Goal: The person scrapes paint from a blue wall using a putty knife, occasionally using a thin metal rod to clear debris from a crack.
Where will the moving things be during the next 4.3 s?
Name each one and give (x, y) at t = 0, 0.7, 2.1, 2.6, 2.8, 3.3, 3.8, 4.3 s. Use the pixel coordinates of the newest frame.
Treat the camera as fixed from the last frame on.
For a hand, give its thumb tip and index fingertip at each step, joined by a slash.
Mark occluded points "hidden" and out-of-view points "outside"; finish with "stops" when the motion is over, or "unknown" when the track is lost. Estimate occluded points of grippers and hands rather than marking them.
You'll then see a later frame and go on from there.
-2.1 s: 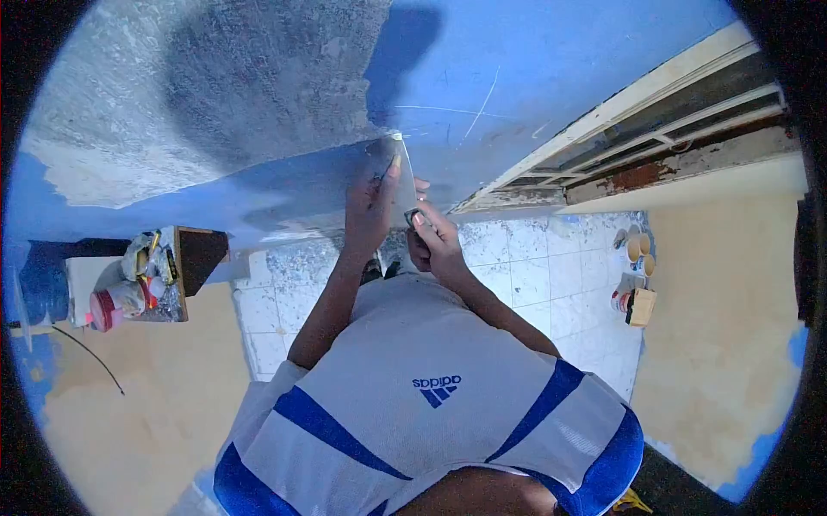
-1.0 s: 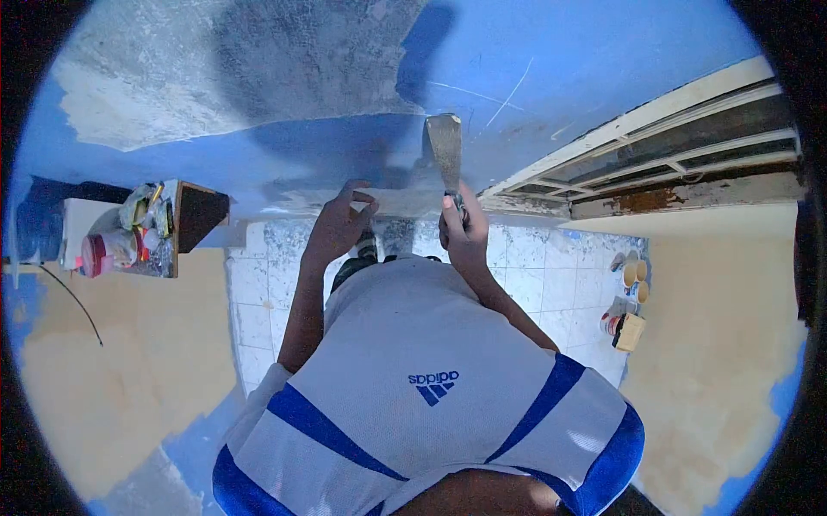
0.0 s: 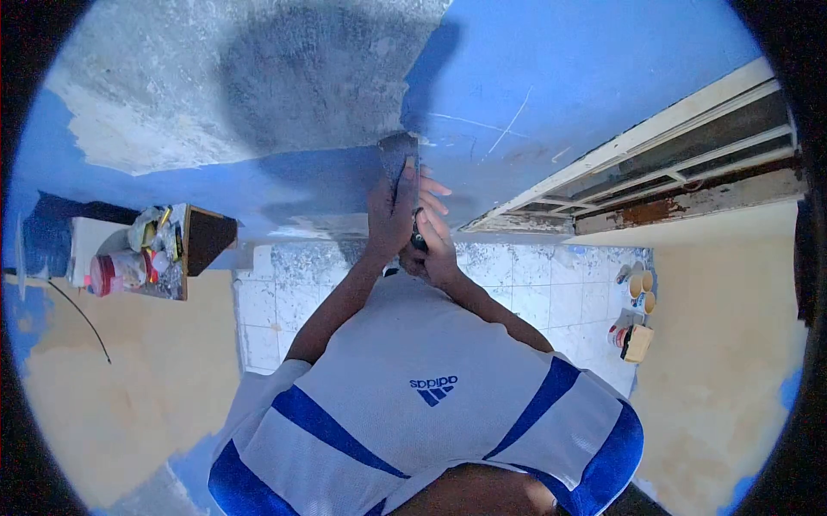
putty knife with black handle: (408, 193) (381, 177) (390, 184) (407, 192) (403, 185) (419, 187) (417, 197) (404, 189)
left hand: (408, 167)/(433, 183) (383, 155)/(398, 167) (391, 158)/(400, 172) (407, 171)/(423, 190) (405, 159)/(418, 177) (409, 159)/(427, 178) (408, 164)/(428, 174) (403, 160)/(421, 176)
right hand: (422, 213)/(404, 212) (397, 208)/(393, 181) (405, 200)/(394, 184) (422, 218)/(405, 211) (421, 206)/(404, 195) (439, 213)/(427, 223) (436, 218)/(413, 219) (417, 215)/(394, 213)

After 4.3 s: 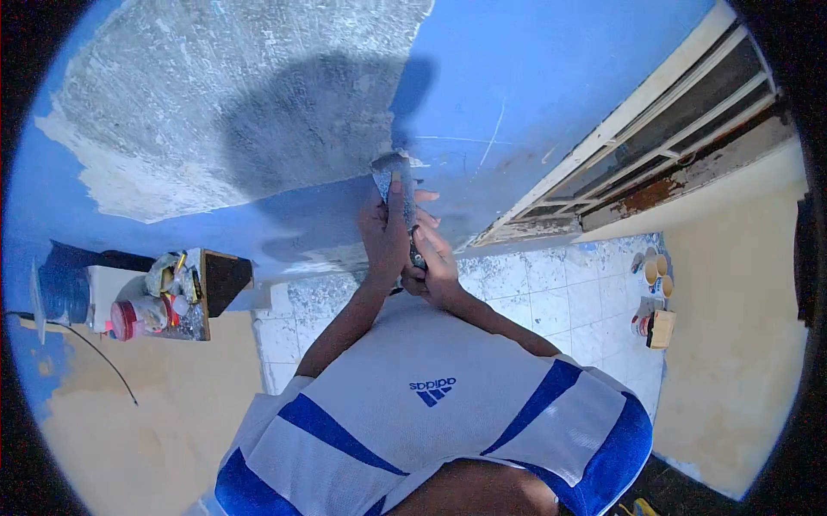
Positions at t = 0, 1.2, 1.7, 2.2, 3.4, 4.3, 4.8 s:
putty knife with black handle: (404, 210) (394, 207) (380, 186) (399, 206) (397, 208) (357, 156) (388, 185)
left hand: (399, 183)/(419, 197) (385, 175)/(404, 184) (366, 150)/(385, 164) (392, 173)/(404, 184) (390, 179)/(403, 185) (341, 125)/(344, 123) (377, 154)/(401, 165)
right hand: (420, 234)/(398, 234) (411, 227)/(397, 243) (395, 214)/(381, 219) (416, 225)/(401, 246) (415, 231)/(396, 244) (377, 183)/(362, 173) (406, 215)/(390, 221)

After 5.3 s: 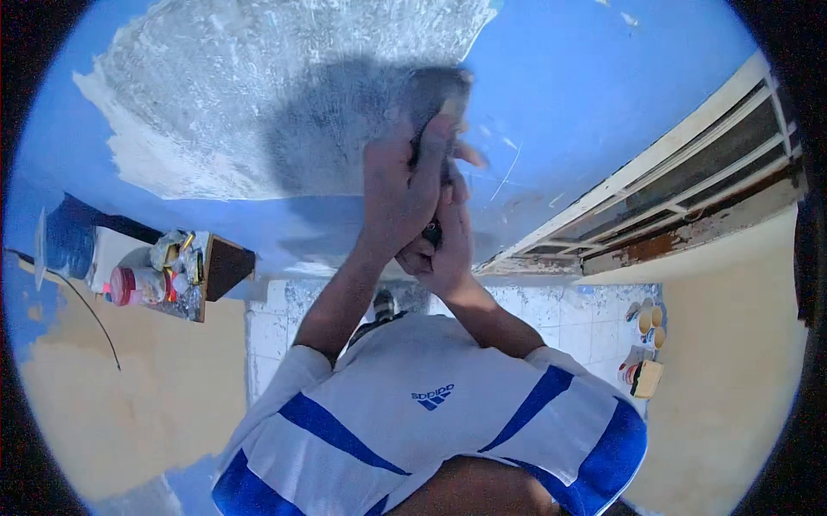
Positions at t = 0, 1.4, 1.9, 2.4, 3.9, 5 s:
putty knife with black handle: (437, 148) hidden hidden (473, 73) (472, 77) (478, 54)
left hand: (441, 130)/(448, 142) (477, 63)/(482, 78) (498, 24)/(499, 35) (504, 32)/(492, 55) (510, 19)/(497, 55) outside/(517, 30)
right hand: (435, 198)/(413, 174) (469, 172)/(425, 191) (493, 141)/(450, 137) (489, 147)/(444, 181) (501, 148)/(462, 160) (505, 133)/(460, 128)

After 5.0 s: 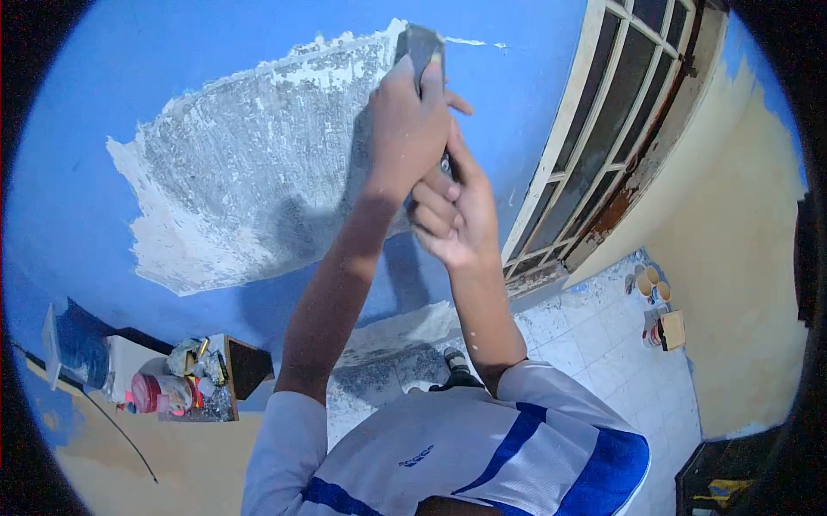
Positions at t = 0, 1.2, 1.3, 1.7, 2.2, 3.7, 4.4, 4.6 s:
putty knife with black handle: (432, 97) (391, 264) (392, 284) (408, 260) (408, 248) (403, 246) (400, 252) (401, 243)
left hand: (439, 60)/(444, 80) (350, 246)/(349, 237) (353, 267)/(354, 260) (399, 237)/(417, 239) (402, 224)/(412, 229) (397, 214)/(403, 218) (398, 225)/(409, 241) (397, 217)/(409, 231)
right hand: (458, 131)/(436, 134) (405, 275)/(391, 256) (408, 298)/(397, 276) (424, 274)/(410, 258) (421, 259)/(403, 255) (415, 257)/(399, 247) (416, 267)/(397, 254) (415, 257)/(394, 257)

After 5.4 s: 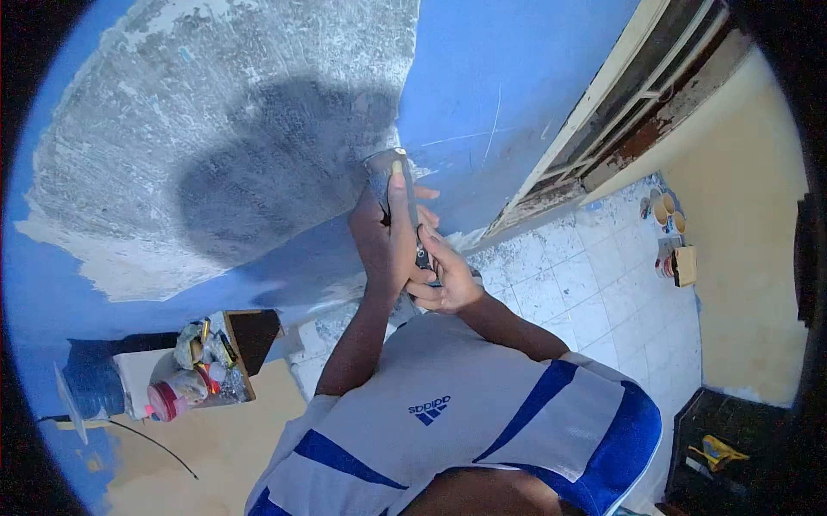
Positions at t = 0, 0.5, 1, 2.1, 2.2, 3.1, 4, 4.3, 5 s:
putty knife with black handle: (404, 209) (397, 199) (408, 215) (409, 210) (410, 205) (400, 156) (399, 180) (411, 123) (426, 95)
left hand: (400, 179)/(418, 194) (393, 153)/(405, 166) (398, 165)/(414, 176) (408, 168)/(419, 169) (407, 165)/(419, 171) (404, 111)/(409, 124) (402, 131)/(410, 123) (413, 66)/(424, 74) (442, 22)/(447, 50)
right hand: (427, 230)/(399, 216) (419, 216)/(391, 207) (431, 224)/(416, 234) (436, 225)/(418, 227) (435, 222)/(423, 229) (429, 179)/(405, 184) (429, 198)/(412, 227) (440, 158)/(409, 163) (469, 142)/(438, 155)

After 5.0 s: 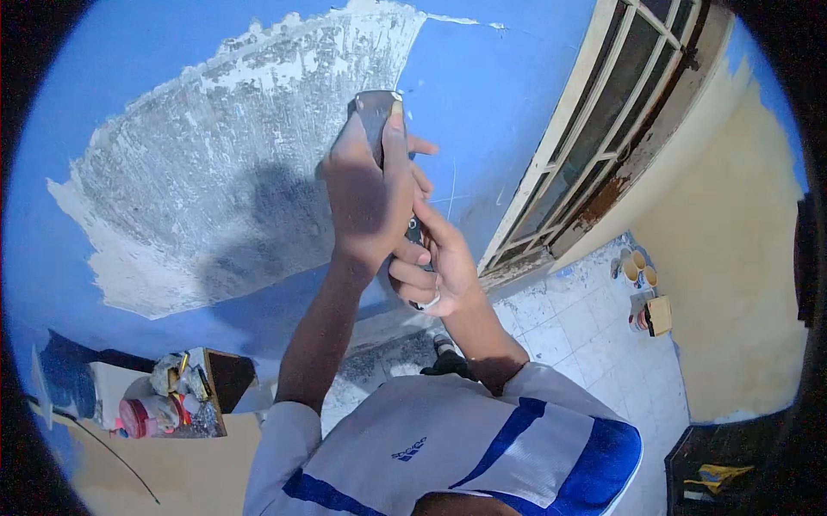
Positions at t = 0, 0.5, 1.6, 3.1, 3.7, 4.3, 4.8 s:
putty knife with black handle: (393, 165) (393, 137) (424, 98) (428, 264) (494, 369) (467, 362) (441, 355)
left hand: (404, 116)/(409, 134) (403, 81)/(406, 99) (441, 46)/(439, 68) (374, 329)/(371, 332) (417, 390)/(411, 383) (422, 402)/(420, 392) (419, 411)/(417, 412)
right hand: (421, 198)/(399, 206) (427, 166)/(412, 192) (461, 128)/(452, 141) (454, 282)/(440, 263) (486, 372)/(490, 367) (477, 404)/(479, 403) (441, 360)/(446, 359)

